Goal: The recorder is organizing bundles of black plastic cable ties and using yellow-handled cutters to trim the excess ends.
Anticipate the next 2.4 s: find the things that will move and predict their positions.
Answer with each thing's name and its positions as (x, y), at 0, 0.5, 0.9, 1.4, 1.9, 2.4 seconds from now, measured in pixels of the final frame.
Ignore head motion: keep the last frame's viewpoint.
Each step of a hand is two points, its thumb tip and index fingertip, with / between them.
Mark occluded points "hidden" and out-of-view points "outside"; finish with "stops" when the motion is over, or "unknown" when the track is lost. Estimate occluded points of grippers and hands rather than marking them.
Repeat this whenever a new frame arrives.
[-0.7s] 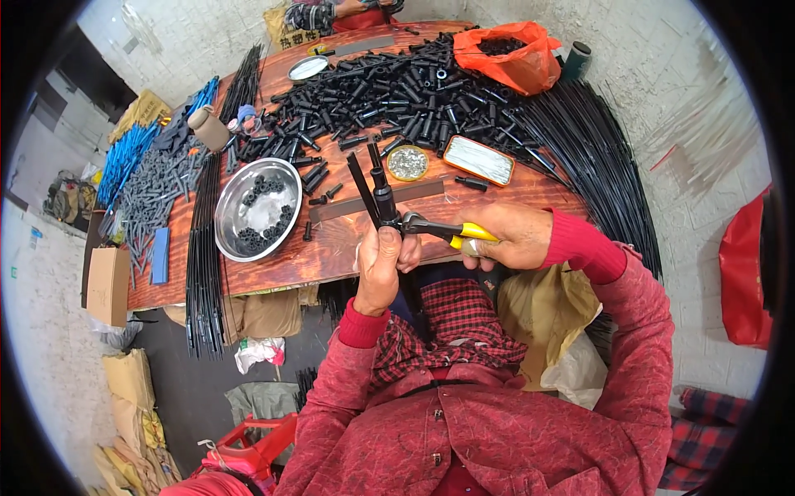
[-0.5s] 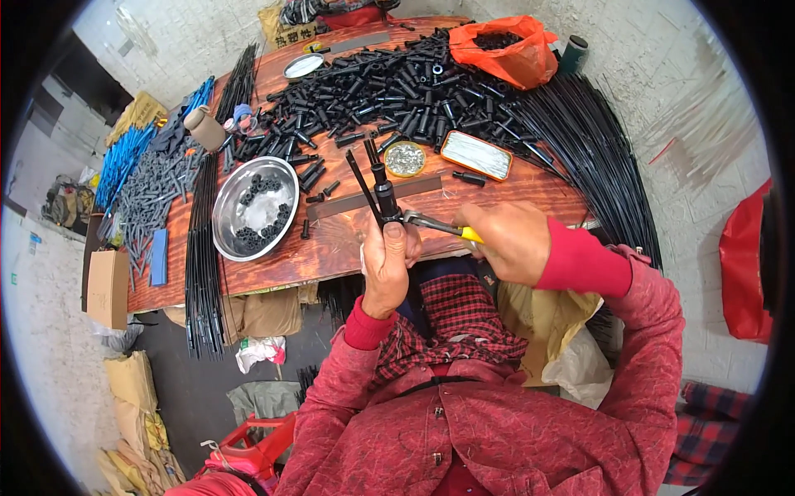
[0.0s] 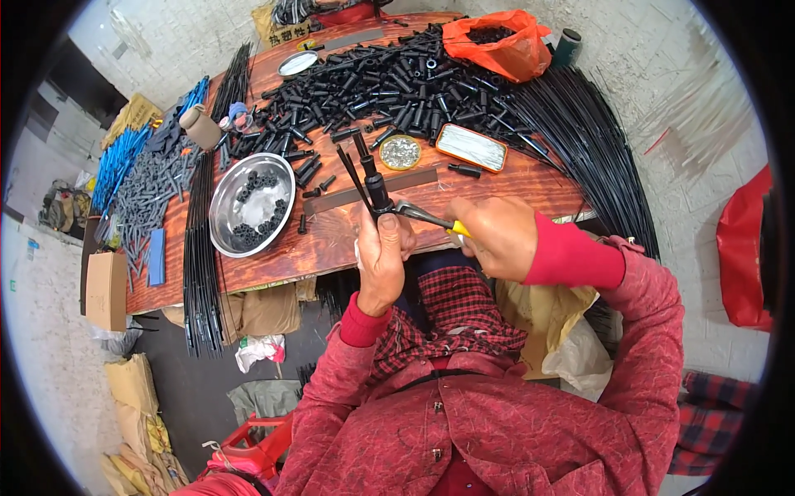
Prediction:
black umbrella shaft with ribs: (381, 201) (385, 203) (383, 200) (364, 200) (375, 206) (371, 204)
left hand: (386, 212)/(398, 200) (388, 217)/(403, 202) (391, 211)/(403, 199) (356, 210)/(382, 191) (373, 215)/(396, 202) (374, 211)/(390, 209)
right hand: (471, 227)/(461, 216) (463, 241)/(458, 254) (464, 240)/(460, 239) (447, 225)/(430, 214) (462, 229)/(442, 211) (456, 229)/(443, 214)

